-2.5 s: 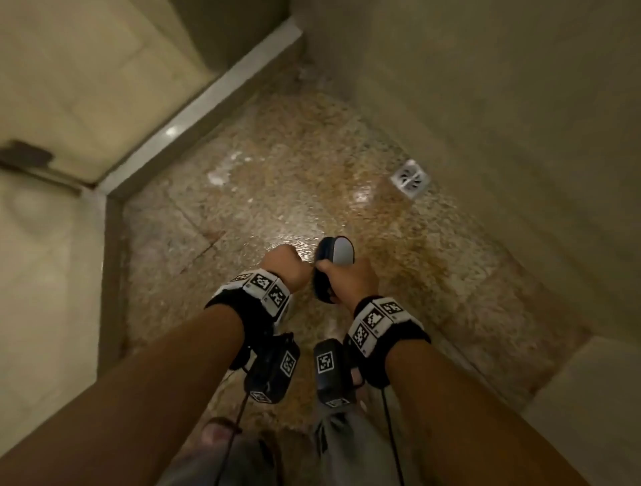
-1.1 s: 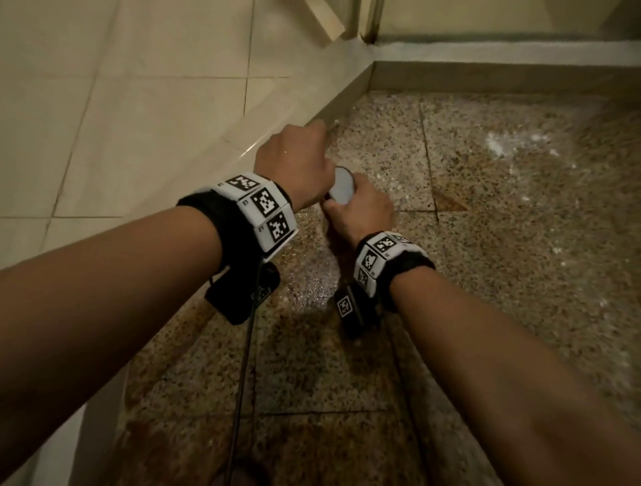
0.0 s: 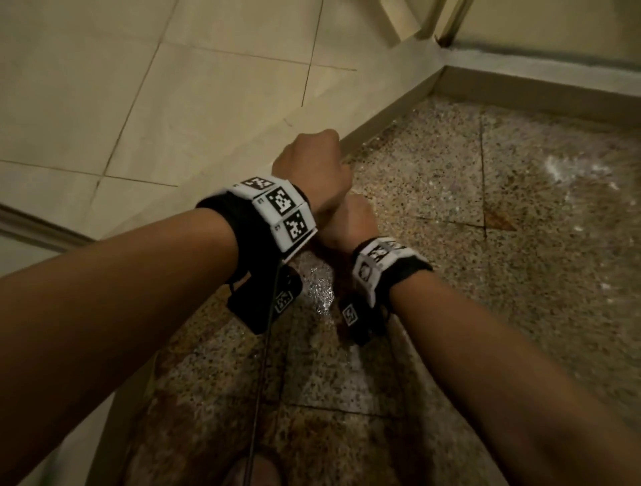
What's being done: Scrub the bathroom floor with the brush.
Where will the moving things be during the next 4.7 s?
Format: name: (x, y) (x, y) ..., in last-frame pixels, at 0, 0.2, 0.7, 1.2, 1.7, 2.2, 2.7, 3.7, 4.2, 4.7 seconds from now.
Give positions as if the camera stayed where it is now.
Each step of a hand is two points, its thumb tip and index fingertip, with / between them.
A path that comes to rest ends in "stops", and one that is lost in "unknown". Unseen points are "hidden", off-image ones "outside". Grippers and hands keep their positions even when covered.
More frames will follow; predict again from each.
dark scrub brush with grey top: (363, 185) (357, 183) (378, 155) (365, 175) (447, 232) (387, 238) (376, 269) (422, 311) (446, 351) (507, 371)
left hand: (343, 161)/(334, 160) (342, 180)/(322, 165) (298, 184)/(283, 194) (326, 171)/(312, 182) (369, 174)/(352, 190) (349, 195)/(327, 207) (326, 216)/(305, 230) (429, 248)/(412, 254) (460, 289)/(440, 290) (495, 286)/(482, 290)
right hand: (304, 211)/(317, 206) (338, 185)/(366, 164) (363, 147)/(389, 136) (346, 167)/(373, 159) (419, 220)/(449, 216) (365, 228)/(389, 218) (356, 267)/(379, 249) (402, 307)/(429, 283) (428, 348)/(450, 323) (487, 366)/(510, 347)

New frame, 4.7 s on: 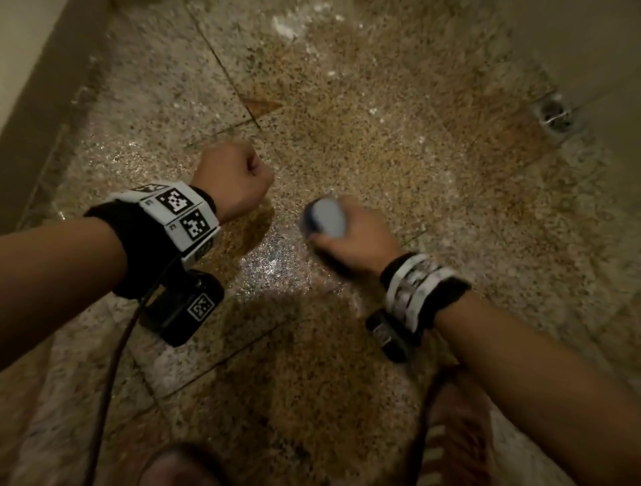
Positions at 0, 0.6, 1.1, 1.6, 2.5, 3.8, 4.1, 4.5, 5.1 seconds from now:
dark scrub brush with grey top: (330, 229) (402, 209) (431, 206) (437, 204) (285, 177) (188, 167) (360, 129) (285, 82) (211, 26)
left hand: (264, 167)/(258, 178) (303, 180)/(297, 187) (330, 167)/(324, 173) (337, 138)/(328, 136) (265, 99)/(257, 92) (152, 76)/(126, 54) (155, 95)/(133, 79) (193, 62)/(184, 79) outside/(114, 1)
right hand: (310, 237)/(324, 209) (386, 211)/(409, 187) (410, 204)/(439, 189) (419, 201)/(446, 190) (270, 183)/(278, 176) (172, 174)/(185, 164) (334, 124)/(369, 119) (256, 68)/(302, 72) (189, 19)/(231, 32)

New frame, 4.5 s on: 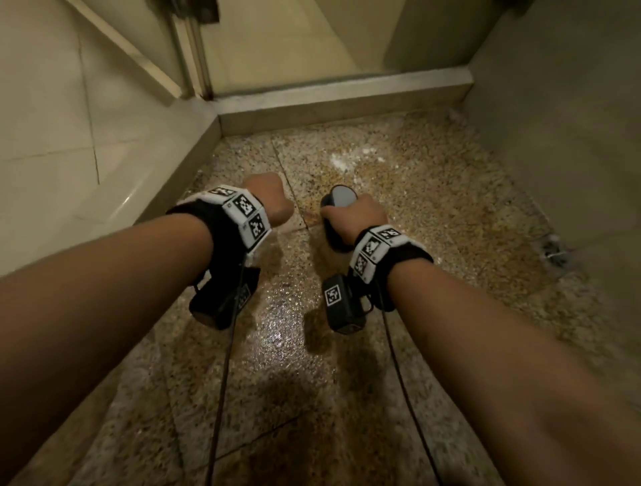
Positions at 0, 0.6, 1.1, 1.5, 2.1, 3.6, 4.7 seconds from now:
dark scrub brush with grey top: (340, 213) (298, 178) (220, 213) (174, 248) (182, 227) (236, 207) (238, 134)
left hand: (283, 202)/(275, 213) (249, 148)/(247, 168) (160, 153)/(160, 173) (157, 204)/(159, 185) (145, 172)/(148, 156) (201, 160)/(203, 152) (244, 154)/(251, 120)
right hand: (323, 205)/(352, 206) (286, 175)/(310, 181) (213, 220)/(229, 203) (157, 254)/(163, 238) (181, 235)/(186, 211) (226, 211)/(242, 192) (248, 137)/(253, 135)

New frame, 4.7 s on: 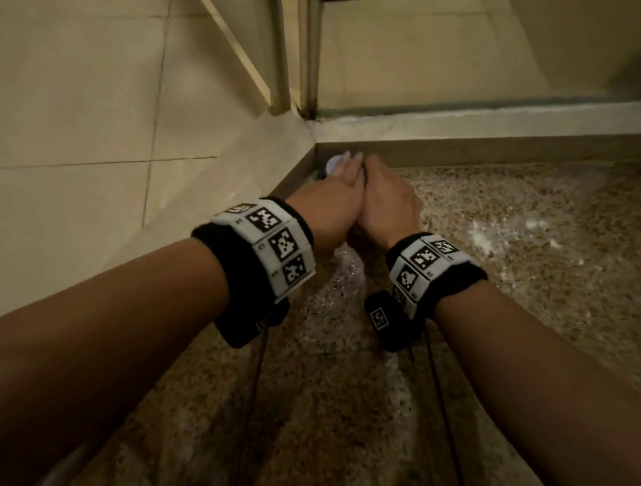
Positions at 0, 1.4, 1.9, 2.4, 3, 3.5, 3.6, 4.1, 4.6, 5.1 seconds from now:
dark scrub brush with grey top: (339, 172) (454, 336) hidden hidden hidden (520, 267) (502, 260) (444, 246) hidden hidden
left hand: (342, 210)/(364, 158) (447, 326)/(440, 320) (380, 209)/(397, 202) (394, 194)/(403, 198) (387, 208)/(399, 214) (419, 215)/(404, 231) (459, 219)/(438, 234) (571, 159)/(529, 174) (621, 147)/(583, 156) (580, 156)/(547, 163)
right hand: (353, 180)/(360, 175) (422, 330)/(460, 319) (328, 292)/(339, 291) (319, 290)/(324, 287) (330, 263)/(347, 249) (502, 258)/(561, 237) (489, 251)/(553, 228) (428, 247)/(470, 208) (466, 191)/(456, 199) (465, 185)/(459, 200)

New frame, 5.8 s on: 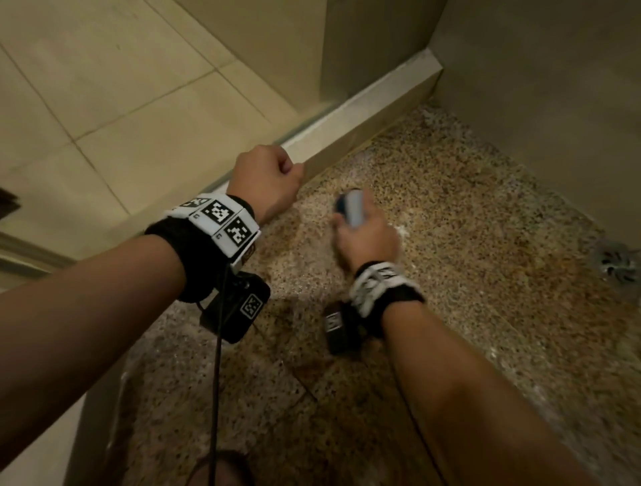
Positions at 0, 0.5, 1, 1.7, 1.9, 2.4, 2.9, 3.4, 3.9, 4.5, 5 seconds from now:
dark scrub brush with grey top: (352, 214) (335, 197) (380, 225) (449, 268) (414, 262) (447, 294) (472, 324) (534, 330) (574, 349) (553, 308) (538, 278)
left hand: (299, 161)/(291, 179) (312, 152)/(304, 170) (351, 174)/(337, 190) (389, 218)/(370, 234) (393, 217)/(376, 231) (437, 245)/(418, 255) (471, 254)/(449, 262) (551, 293)/(538, 300) (539, 277)/(517, 283) (535, 224)/(517, 237) (497, 207)/(479, 217)
right hand: (338, 212)/(366, 187) (325, 194)/(353, 171) (316, 226)/(328, 209) (433, 262)/(469, 236) (402, 265)/(428, 234) (434, 296)/(467, 265) (458, 329)/(491, 290) (516, 328)/(545, 298) (555, 351)/(593, 315) (414, 306)/(415, 312) (522, 272)/(567, 253)

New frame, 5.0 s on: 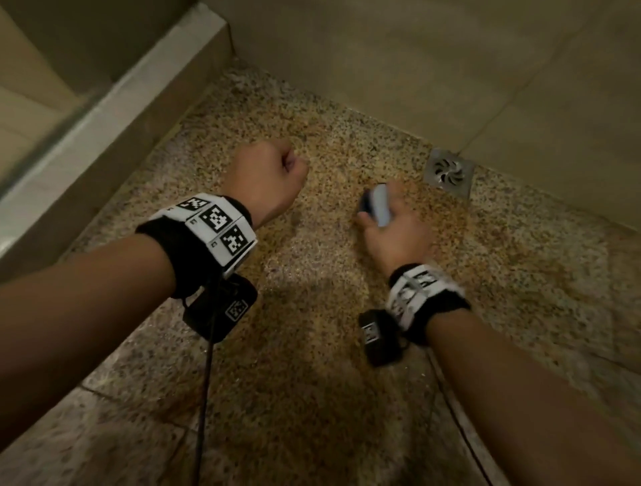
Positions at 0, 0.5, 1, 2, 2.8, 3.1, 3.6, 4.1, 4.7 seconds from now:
dark scrub brush with grey top: (378, 209) (359, 189) (270, 167) (248, 128) (175, 146) (308, 173) (227, 144) (240, 178) (257, 219)
left hand: (300, 157)/(287, 173) (292, 150)/(278, 169) (225, 77)/(214, 88) (187, 50)/(177, 53) (134, 42)/(109, 40) (147, 34)/(130, 34) (174, 34)/(160, 41) (223, 88)/(207, 90) (290, 131)/(275, 125)
right hand: (362, 210)/(393, 177) (349, 192)/(377, 153) (251, 168)/(296, 130) (228, 125)/(268, 124) (147, 137)/(193, 144) (283, 165)/(320, 168) (218, 144)/(237, 112) (192, 153)/(207, 143) (244, 220)/(254, 197)

